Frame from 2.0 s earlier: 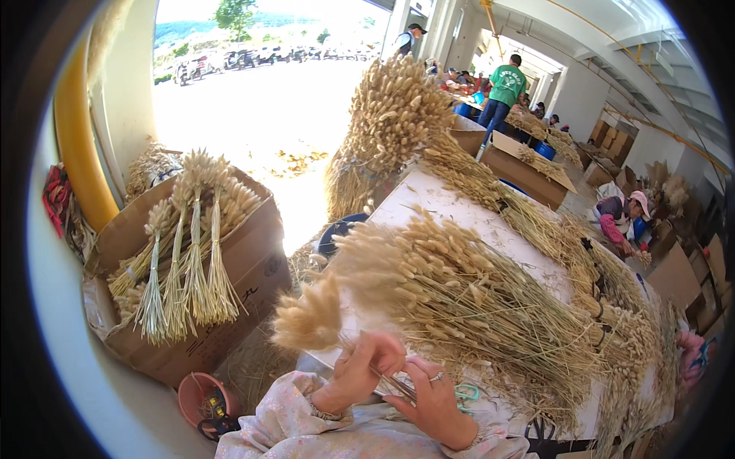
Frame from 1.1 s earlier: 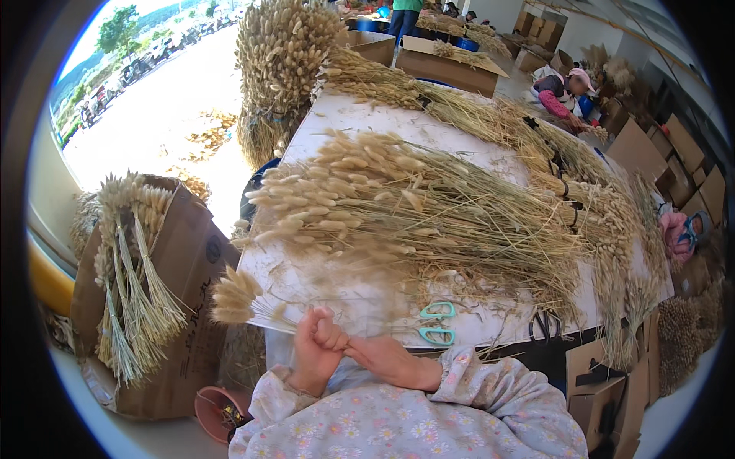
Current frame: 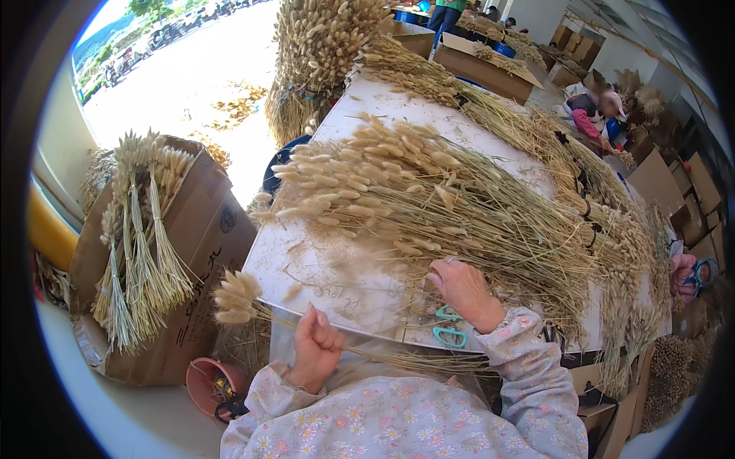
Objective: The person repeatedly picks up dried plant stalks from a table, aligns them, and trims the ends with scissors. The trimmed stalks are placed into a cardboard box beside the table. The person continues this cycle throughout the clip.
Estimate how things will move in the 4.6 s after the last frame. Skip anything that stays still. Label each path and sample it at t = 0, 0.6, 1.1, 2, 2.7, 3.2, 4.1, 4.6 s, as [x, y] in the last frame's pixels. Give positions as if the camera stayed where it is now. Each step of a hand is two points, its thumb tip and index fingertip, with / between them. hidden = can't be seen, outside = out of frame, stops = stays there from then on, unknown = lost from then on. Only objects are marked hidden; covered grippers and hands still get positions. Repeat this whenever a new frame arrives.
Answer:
small bunch of dried bunny tail grass: [316, 333] [316, 327] [315, 327] [319, 315] [315, 310] [320, 308] [323, 303] [311, 313]
left hand: [307, 305]/[319, 325] [315, 303]/[324, 316] [316, 301]/[325, 311] [322, 284]/[332, 283] [318, 278]/[329, 278] [342, 285]/[355, 284] [329, 280]/[352, 274] [286, 275]/[302, 286]
right hand: [436, 272]/[440, 270] [453, 253]/[454, 252] [459, 260]/[458, 258] [409, 314]/[407, 308] [509, 308]/[512, 307] [445, 335]/[442, 321] [440, 340]/[441, 337] [518, 334]/[519, 327]

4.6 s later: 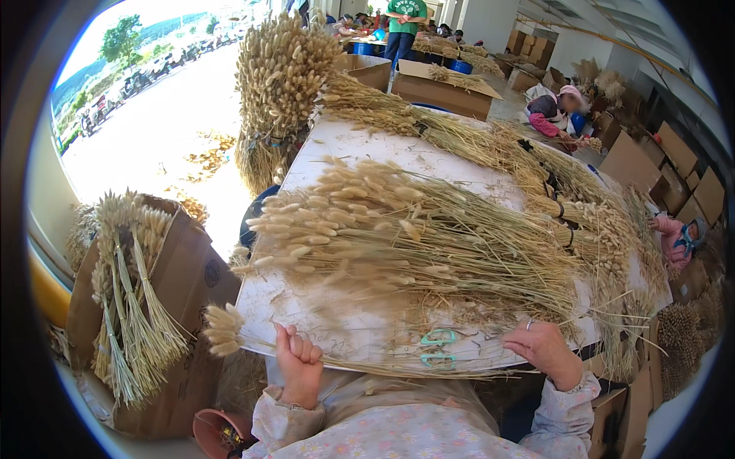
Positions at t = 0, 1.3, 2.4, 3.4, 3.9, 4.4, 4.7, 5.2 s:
handful of loose dried grass stalks: hidden hidden hidden hidden [437, 187] [437, 179] [437, 218] [444, 174]
left hand: [273, 325]/[289, 333] [285, 331]/[304, 345] [280, 330]/[297, 347] [279, 331]/[297, 345] [281, 330]/[297, 344] [280, 329]/[295, 340] unknown
right hand: [505, 348]/[504, 341] [448, 276]/[449, 269] [432, 259]/[433, 247] [432, 269]/[434, 260] [458, 214]/[454, 202] [451, 188]/[452, 183] [430, 232]/[437, 221] [456, 192]/[458, 185]

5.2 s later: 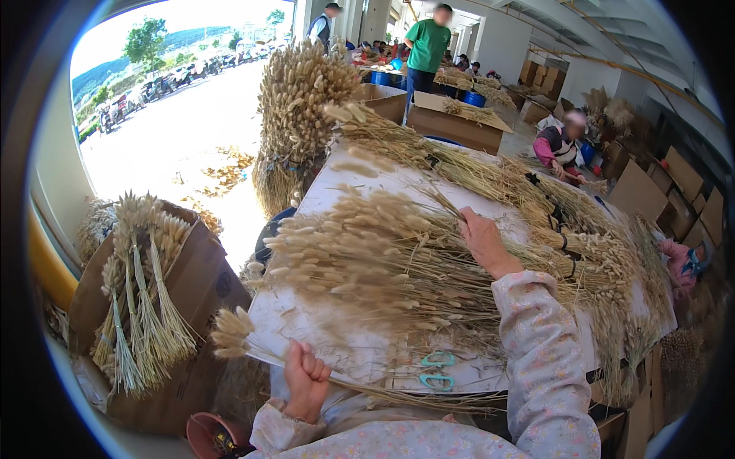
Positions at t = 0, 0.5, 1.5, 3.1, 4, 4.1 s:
small bunch of dried bunny tail grass: [304, 371] [306, 370] [310, 346] [299, 346] [308, 343] [308, 343]
handful of loose dried grass stalks: [450, 207] [551, 56] hidden hidden hidden hidden
left hand: [289, 339]/[303, 353] [286, 338]/[301, 350] [320, 317]/[327, 301] [295, 320]/[306, 322] [302, 313]/[313, 315] [302, 312]/[313, 315]
right hand: [461, 224]/[463, 218] [547, 46]/[548, 45] [432, 321]/[422, 301] [329, 350]/[328, 326] [368, 357]/[372, 352] [366, 358]/[370, 353]

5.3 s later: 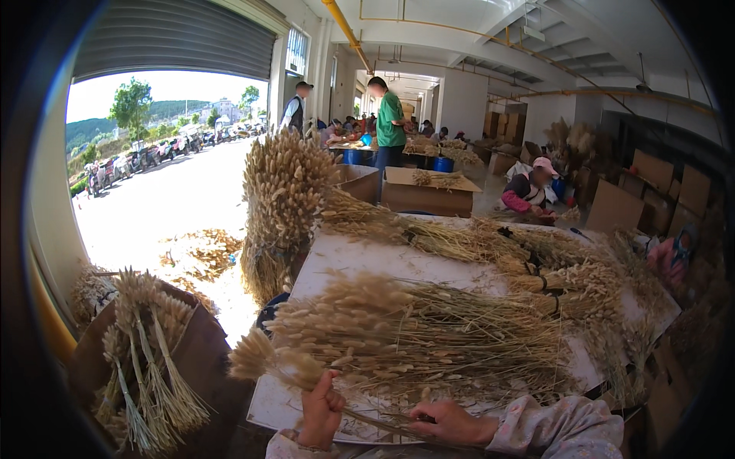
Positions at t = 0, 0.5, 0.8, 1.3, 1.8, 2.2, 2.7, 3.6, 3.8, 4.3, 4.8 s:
small bunch of dried bunny tail grass: [324, 399] [323, 399] [322, 400] [337, 392] [337, 391] [324, 391] [328, 394] [325, 397] [322, 396] stops
left hand: [326, 372]/[335, 375] [327, 368]/[336, 372] [330, 369]/[337, 372] [348, 376]/[355, 379] [345, 368]/[354, 373] [328, 364]/[339, 368] [328, 367]/[336, 370] [320, 370]/[330, 374] [318, 368]/[329, 373] [309, 366]/[320, 369] [295, 360]/[305, 361]
right hand: [412, 427]/[411, 420] [455, 456]/[456, 453] [486, 449]/[485, 443] [371, 423]/[383, 428] [438, 450]/[442, 451] outside [454, 434]/[443, 412] [434, 419]/[433, 419] [459, 434]/[461, 427] [421, 414]/[419, 420] [458, 433]/[462, 431]

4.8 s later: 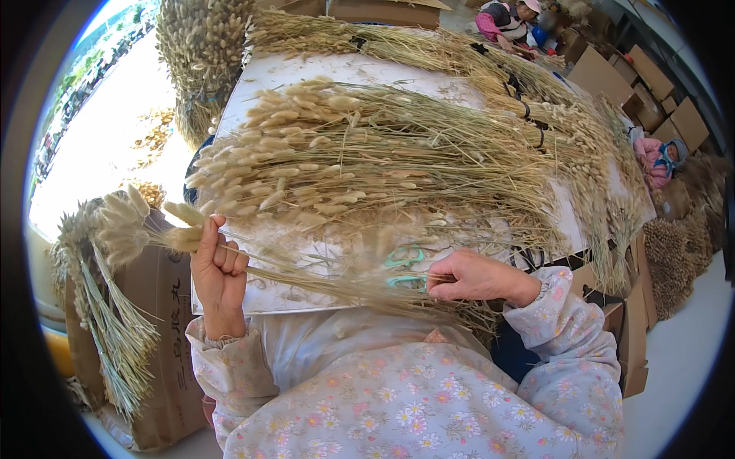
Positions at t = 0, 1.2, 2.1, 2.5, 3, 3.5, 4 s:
small bunch of dried bunny tail grass: [235, 263] [248, 245] [252, 248] [253, 247] [244, 243] [251, 240] [253, 242]
left hand: [205, 222]/[217, 219] [231, 201]/[243, 198] [239, 202]/[252, 200] [241, 198]/[256, 199] [230, 193]/[245, 189] [240, 188]/[253, 183] [242, 189]/[255, 189]
right hand: [431, 296]/[435, 291] [476, 341]/[477, 335] [392, 282]/[389, 264] [409, 269]/[407, 262] [463, 318]/[464, 310] [385, 299]/[394, 289] [404, 304]/[399, 305]

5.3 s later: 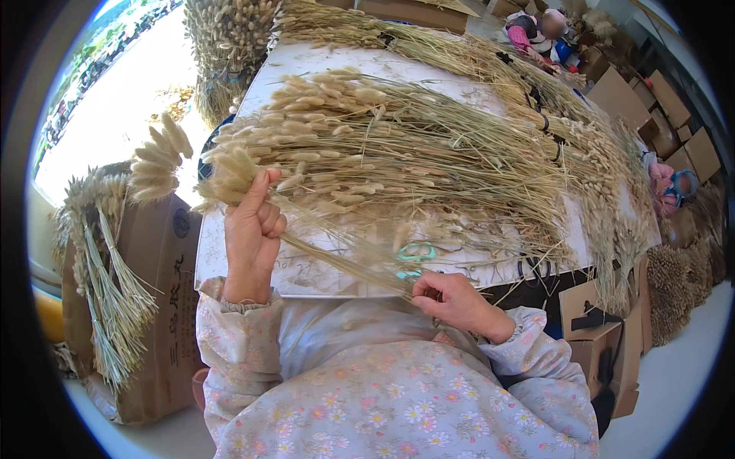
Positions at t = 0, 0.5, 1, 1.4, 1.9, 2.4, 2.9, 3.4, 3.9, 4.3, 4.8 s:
small bunch of dried bunny tail grass: [266, 225] [263, 227] [273, 236] [267, 236] [273, 241] [279, 241] [286, 241] [285, 240] [282, 239] [283, 244] [289, 247]
right hand: [415, 303]/[416, 300] [432, 304]/[433, 306] [473, 298]/[476, 286] [354, 264]/[347, 259] [376, 256]/[366, 255] [384, 259]/[372, 262] [385, 262]/[373, 264] [381, 265]/[370, 265] [385, 267]/[370, 268] [387, 275]/[374, 277] [386, 274]/[373, 278]

